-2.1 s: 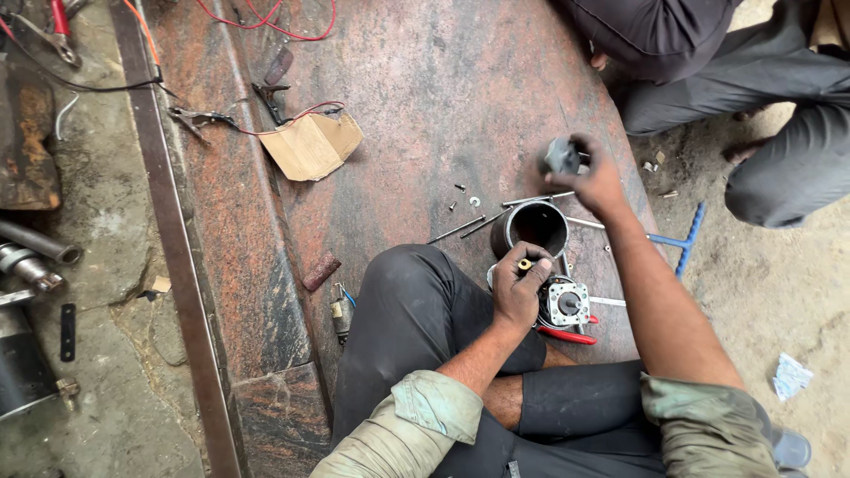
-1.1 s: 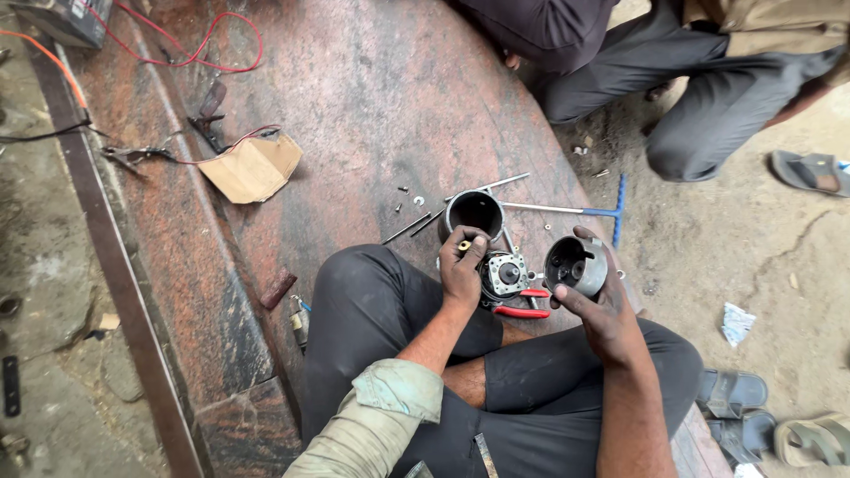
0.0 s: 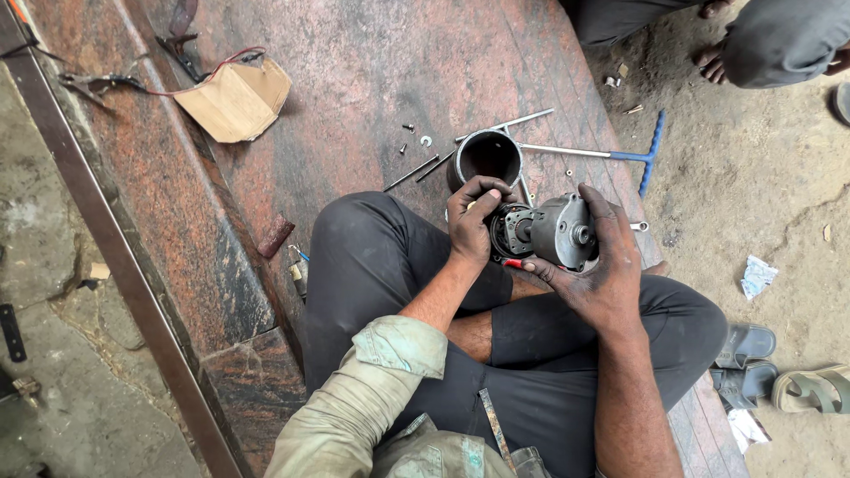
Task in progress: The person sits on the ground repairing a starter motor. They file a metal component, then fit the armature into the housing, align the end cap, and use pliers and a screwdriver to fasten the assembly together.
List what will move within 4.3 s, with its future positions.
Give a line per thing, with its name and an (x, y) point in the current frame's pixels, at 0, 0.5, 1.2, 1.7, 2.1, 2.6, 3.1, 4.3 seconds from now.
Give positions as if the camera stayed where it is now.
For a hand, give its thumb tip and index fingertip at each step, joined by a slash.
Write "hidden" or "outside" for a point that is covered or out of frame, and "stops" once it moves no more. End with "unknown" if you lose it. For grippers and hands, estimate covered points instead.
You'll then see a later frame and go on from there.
grey metal end cap: (563, 232) (544, 236) (567, 417) (561, 426) (561, 426) (561, 426) (561, 426) (544, 242)
left hand: (494, 193)/(504, 192) (495, 200)/(506, 199) (493, 200)/(502, 199) (489, 202)/(497, 200) (481, 200)/(488, 198) (478, 204)/(475, 217) (478, 201)/(477, 209) (498, 202)/(505, 203)
right hand: (521, 271)/(583, 187) (506, 269)/(564, 198) (528, 431)/(581, 374) (588, 311)/(614, 276) (548, 285)/(574, 232) outside/(598, 421) (593, 300)/(609, 283) (527, 277)/(564, 240)

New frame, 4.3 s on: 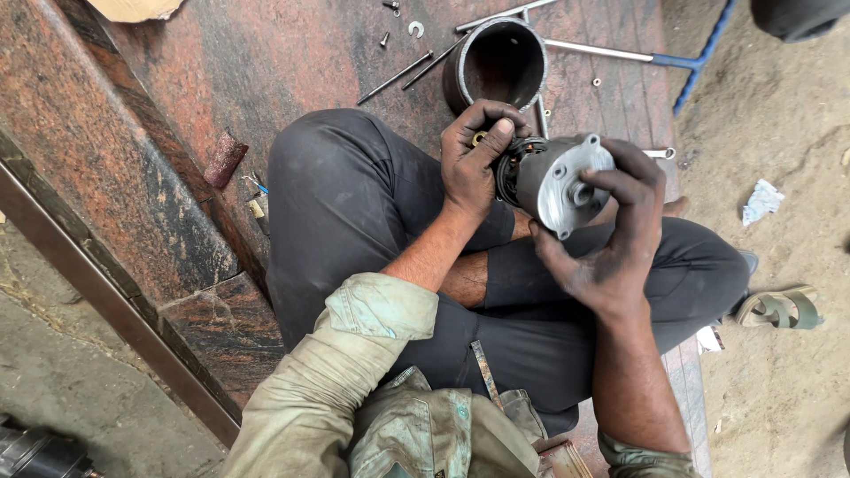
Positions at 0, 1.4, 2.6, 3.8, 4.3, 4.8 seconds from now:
grey metal end cap: (566, 185) (545, 186) (550, 179) (544, 188) (543, 184) (543, 180)
armature with brush holder plate: (515, 170) (504, 161) (506, 161) (512, 151) (505, 162) (503, 157)
left hand: (508, 120)/(516, 122) (502, 129)/(511, 136) (502, 129)/(513, 136) (507, 145)/(479, 101) (544, 202)/(514, 123) (539, 200)/(518, 130)
right hand: (537, 222)/(592, 182) (518, 227)/(561, 178) (510, 237)/(578, 151) (508, 223)/(554, 163) (509, 230)/(550, 172) (531, 213)/(559, 161)

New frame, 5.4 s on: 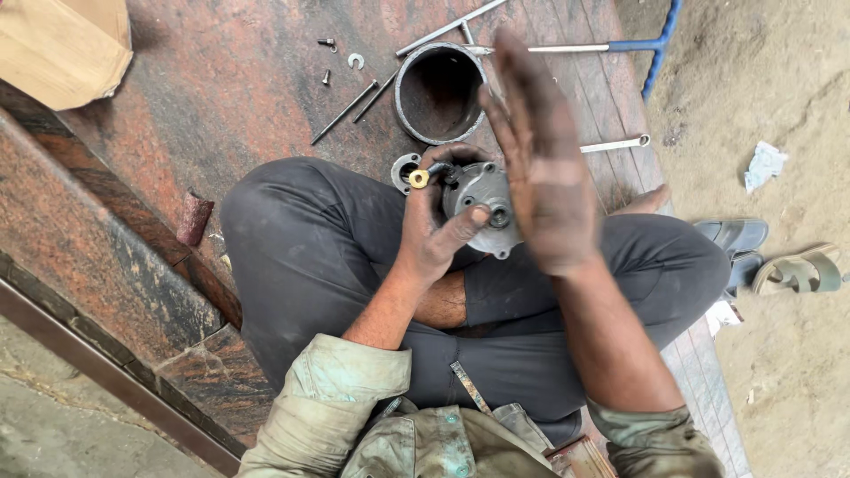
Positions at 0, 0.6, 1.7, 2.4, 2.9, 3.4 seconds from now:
grey metal end cap: (486, 208) (492, 209) (493, 197) (497, 202) (492, 190) (488, 182)
red-handled pliers: (527, 188) (527, 188) hidden hidden (590, 168) (744, 229)
left hand: (485, 214)/(473, 154) (486, 201)/(470, 154) (513, 246)/(488, 142) (510, 240)/(497, 138) (499, 231)/(498, 120) (495, 225)/(487, 115)
right hand: (645, 141)/(624, 11) (579, 121)/(577, 87) (505, 192)/(513, 157) (497, 194)/(504, 168) (621, 188)/(638, 171) (776, 294)/(701, 228)

